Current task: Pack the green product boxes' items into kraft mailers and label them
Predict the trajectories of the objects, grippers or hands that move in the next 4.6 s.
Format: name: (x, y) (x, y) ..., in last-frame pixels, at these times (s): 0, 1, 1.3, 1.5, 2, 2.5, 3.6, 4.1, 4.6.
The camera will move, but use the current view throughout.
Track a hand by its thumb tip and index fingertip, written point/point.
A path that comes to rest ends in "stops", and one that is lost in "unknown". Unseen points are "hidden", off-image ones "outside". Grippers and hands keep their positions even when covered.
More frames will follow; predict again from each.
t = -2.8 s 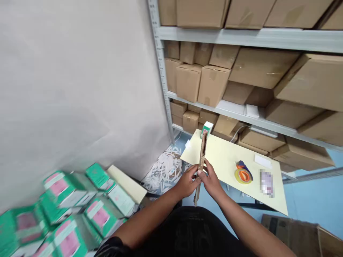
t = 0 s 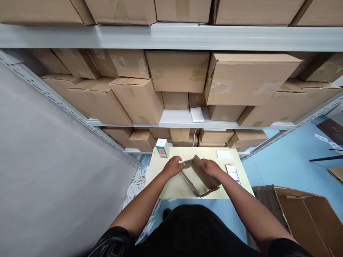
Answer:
small kraft mailer box: (199, 176) (192, 179) (192, 179) (192, 178) (192, 177) (192, 177) (188, 180) (188, 180) (184, 187)
blue and orange tape dispenser: (214, 175) (214, 175) (214, 175) (214, 175) (214, 175) (214, 175) (214, 175) (213, 177) (190, 175)
left hand: (184, 165)/(182, 162) (174, 181)/(174, 171) (180, 183)/(182, 176) (175, 176)/(181, 175) (177, 168)/(176, 161) (177, 174)/(180, 171) (174, 176)/(174, 167) (182, 183)/(186, 181) (175, 170)/(181, 178)
right hand: (202, 167)/(200, 166) (208, 176)/(210, 179) (208, 178)/(204, 174) (213, 189)/(208, 177) (206, 181)/(209, 176) (204, 179)/(208, 170) (206, 179)/(204, 173) (217, 177)/(218, 175) (197, 180)/(191, 168)

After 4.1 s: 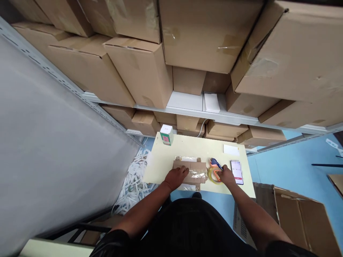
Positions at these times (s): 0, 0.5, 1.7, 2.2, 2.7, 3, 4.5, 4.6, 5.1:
small kraft mailer box: (190, 173) (186, 180) (191, 184) (192, 185) (193, 186) (194, 186) (198, 178) (198, 178) (195, 177)
blue and orange tape dispenser: (215, 171) (187, 173) (179, 180) (181, 181) (184, 180) (186, 179) hidden (231, 191) (221, 175)
left hand: (184, 175)/(188, 173) (179, 162)/(183, 171) (170, 174)/(173, 175) unknown
right hand: (220, 172)/(221, 171) (201, 175)/(196, 163) (194, 181)/(190, 169) (193, 183)/(191, 170) (195, 183)/(192, 171) (197, 183)/(194, 170) unknown

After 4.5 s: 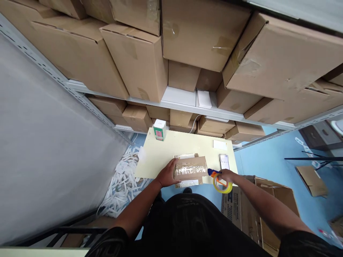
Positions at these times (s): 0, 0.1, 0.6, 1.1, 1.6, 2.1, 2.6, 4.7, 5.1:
small kraft mailer box: (190, 170) (190, 170) (188, 169) (187, 171) (187, 167) (187, 165) (186, 164) (122, 225) outside
blue and orange tape dispenser: hidden (220, 180) (211, 167) stops
left hand: (179, 182)/(178, 159) (179, 182)/(177, 159) (175, 184)/(175, 159) (169, 161)/(170, 160) (170, 161)/(170, 166) unknown

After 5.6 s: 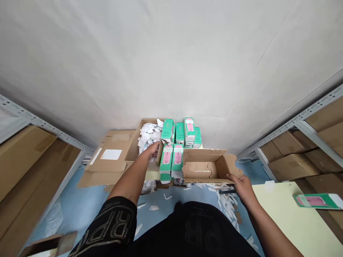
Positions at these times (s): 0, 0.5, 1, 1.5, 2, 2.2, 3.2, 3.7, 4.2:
small kraft mailer box: (209, 166) (209, 166) (210, 166) (226, 175) (283, 209) (307, 228) (332, 234) (336, 231) (336, 231)
green and white product box: (318, 201) (318, 201) (318, 201) (318, 201) (318, 201) (318, 201) (318, 201) (321, 190) outside
crumpled white paper wad: hidden hidden (151, 135) (220, 156) (284, 195) (317, 215) (322, 229) (326, 228) (326, 228)
left hand: (163, 144)/(160, 147) (163, 152)/(161, 152) (149, 136)/(148, 134) (219, 173)/(222, 175) (274, 190)/(292, 193) (311, 213)/(319, 212) outside (337, 190)/(334, 182) outside
right hand: (228, 174)/(226, 177) (228, 174)/(226, 178) (228, 173)/(227, 177) (242, 183)/(239, 188) (299, 225)/(292, 231) (328, 245)/(321, 251) outside outside outside

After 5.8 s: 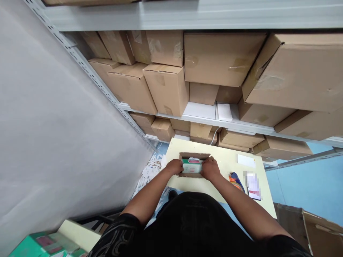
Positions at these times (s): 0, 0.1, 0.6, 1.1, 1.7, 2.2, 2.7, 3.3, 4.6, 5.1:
small kraft mailer box: (193, 166) (193, 166) (193, 166) (193, 166) (191, 162) (195, 166) (198, 170) (143, 234) outside outside
green and white product box: (192, 166) (191, 167) (191, 168) (190, 168) (190, 165) (194, 167) (196, 171) (150, 223) outside outside
right hand: (203, 171)/(202, 167) (203, 171)/(202, 169) (200, 170)/(198, 166) (198, 174)/(192, 163) (199, 167)/(198, 160) (211, 171)/(211, 169) (209, 172)/(209, 167) (170, 201)/(171, 197) outside outside

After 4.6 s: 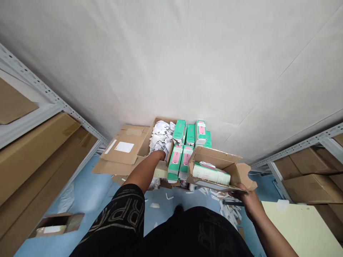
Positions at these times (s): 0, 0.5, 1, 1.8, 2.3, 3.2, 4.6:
small kraft mailer box: (219, 171) (216, 168) (245, 195) (304, 251) outside outside outside
green and white product box: (211, 173) (209, 171) (239, 196) (299, 248) outside outside hidden
small bunch of white paper scraps: hidden (163, 147) (214, 166) (306, 256) outside hidden hidden

